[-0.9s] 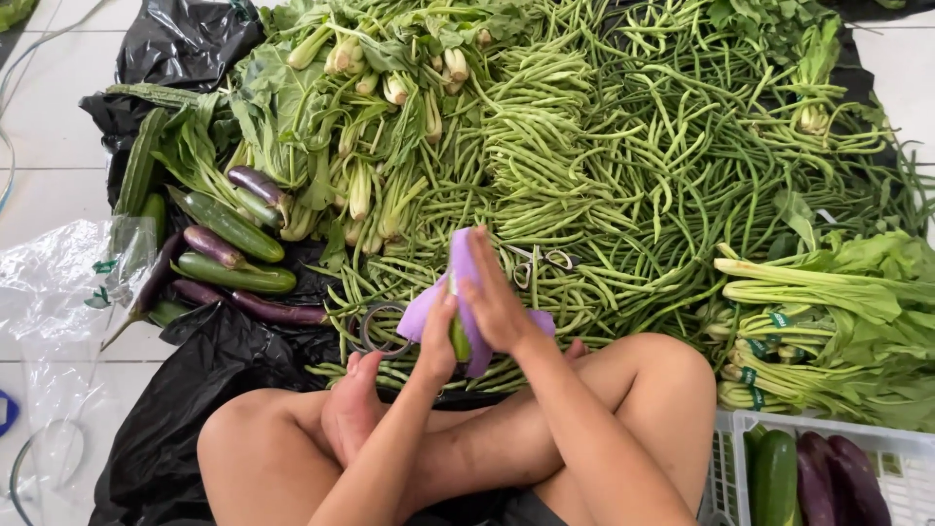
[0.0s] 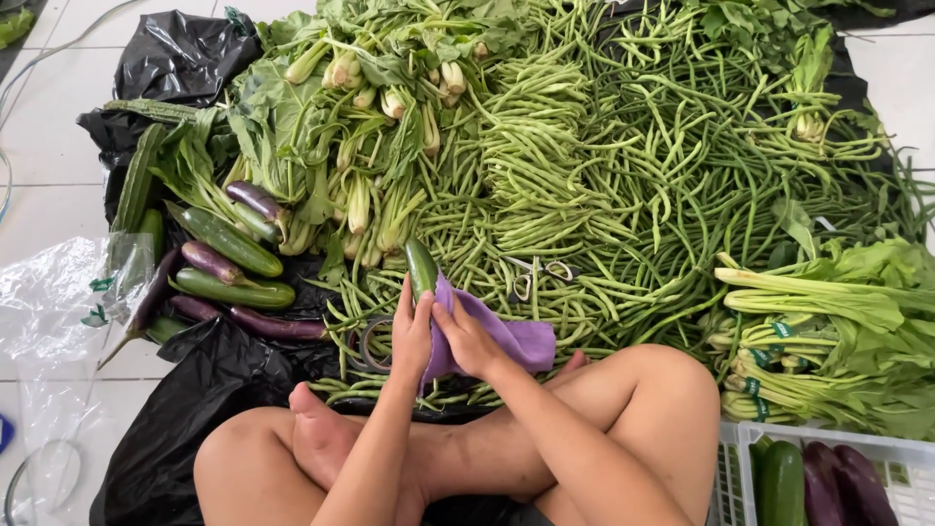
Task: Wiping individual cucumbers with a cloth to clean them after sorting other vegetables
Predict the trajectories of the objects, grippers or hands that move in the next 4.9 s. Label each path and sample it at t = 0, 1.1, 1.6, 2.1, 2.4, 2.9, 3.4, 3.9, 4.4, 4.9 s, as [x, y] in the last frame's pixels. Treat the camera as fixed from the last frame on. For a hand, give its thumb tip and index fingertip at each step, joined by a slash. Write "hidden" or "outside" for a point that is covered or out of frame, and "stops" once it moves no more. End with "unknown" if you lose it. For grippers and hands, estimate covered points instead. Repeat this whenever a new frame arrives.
green cucumber: [425, 295] [408, 298] [426, 317] [443, 329] [462, 330] [473, 311] [470, 306] [439, 297] [466, 302] [462, 289]
purple cloth: [489, 336] [471, 313] [472, 296] [477, 292] [478, 303] [477, 298] [477, 293] [478, 294] [479, 293] [474, 306]
left hand: [430, 295]/[412, 270] [387, 283]/[397, 279] [419, 289]/[433, 304] [445, 303]/[454, 298] [472, 315]/[470, 294] [462, 298]/[462, 337] [482, 308]/[487, 308] [423, 284]/[451, 315] [458, 295]/[463, 331] [454, 299]/[446, 303]
right hand: [425, 300]/[426, 281] [409, 337]/[399, 301] [419, 325]/[415, 281] [436, 299]/[429, 269] [488, 269]/[483, 265] [510, 253]/[505, 252] [503, 250]/[503, 246] [431, 301]/[422, 272] [470, 265]/[474, 233] [502, 251]/[488, 259]

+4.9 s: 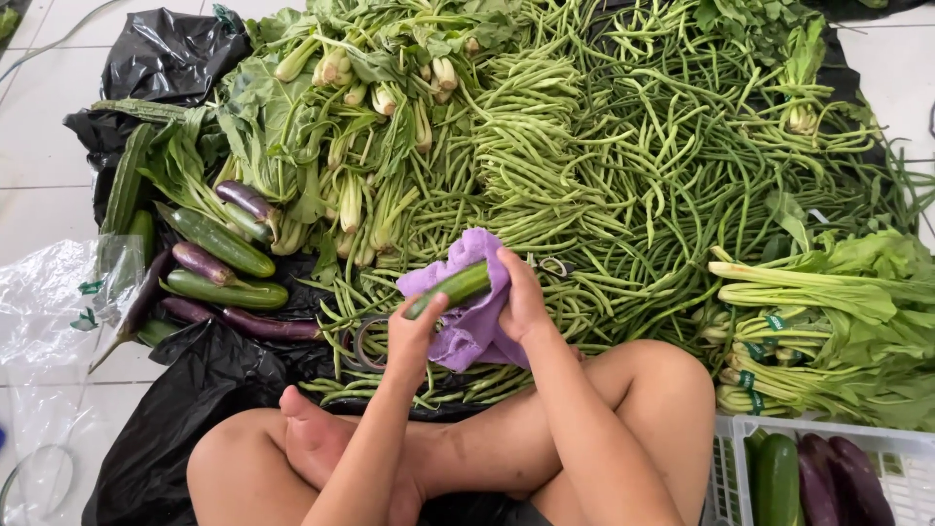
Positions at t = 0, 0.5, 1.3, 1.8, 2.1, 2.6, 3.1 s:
green cucumber: [454, 288] [435, 293] [405, 301] [391, 295] [363, 286] [441, 298] [470, 280]
purple cloth: [467, 304] [455, 311] [466, 304] [470, 312] [445, 361] [452, 354] [452, 354]
left hand: [447, 297]/[440, 302] [378, 291]/[412, 289] [386, 276]/[418, 284] [353, 284]/[387, 286] [320, 292]/[358, 286] [441, 299]/[420, 271] [449, 310]/[455, 303]
right hand: [493, 248]/[480, 257] [406, 340]/[387, 312] [417, 323]/[413, 283] [444, 312]/[440, 300] [407, 341]/[407, 344] [456, 282]/[440, 268] [477, 294]/[468, 259]

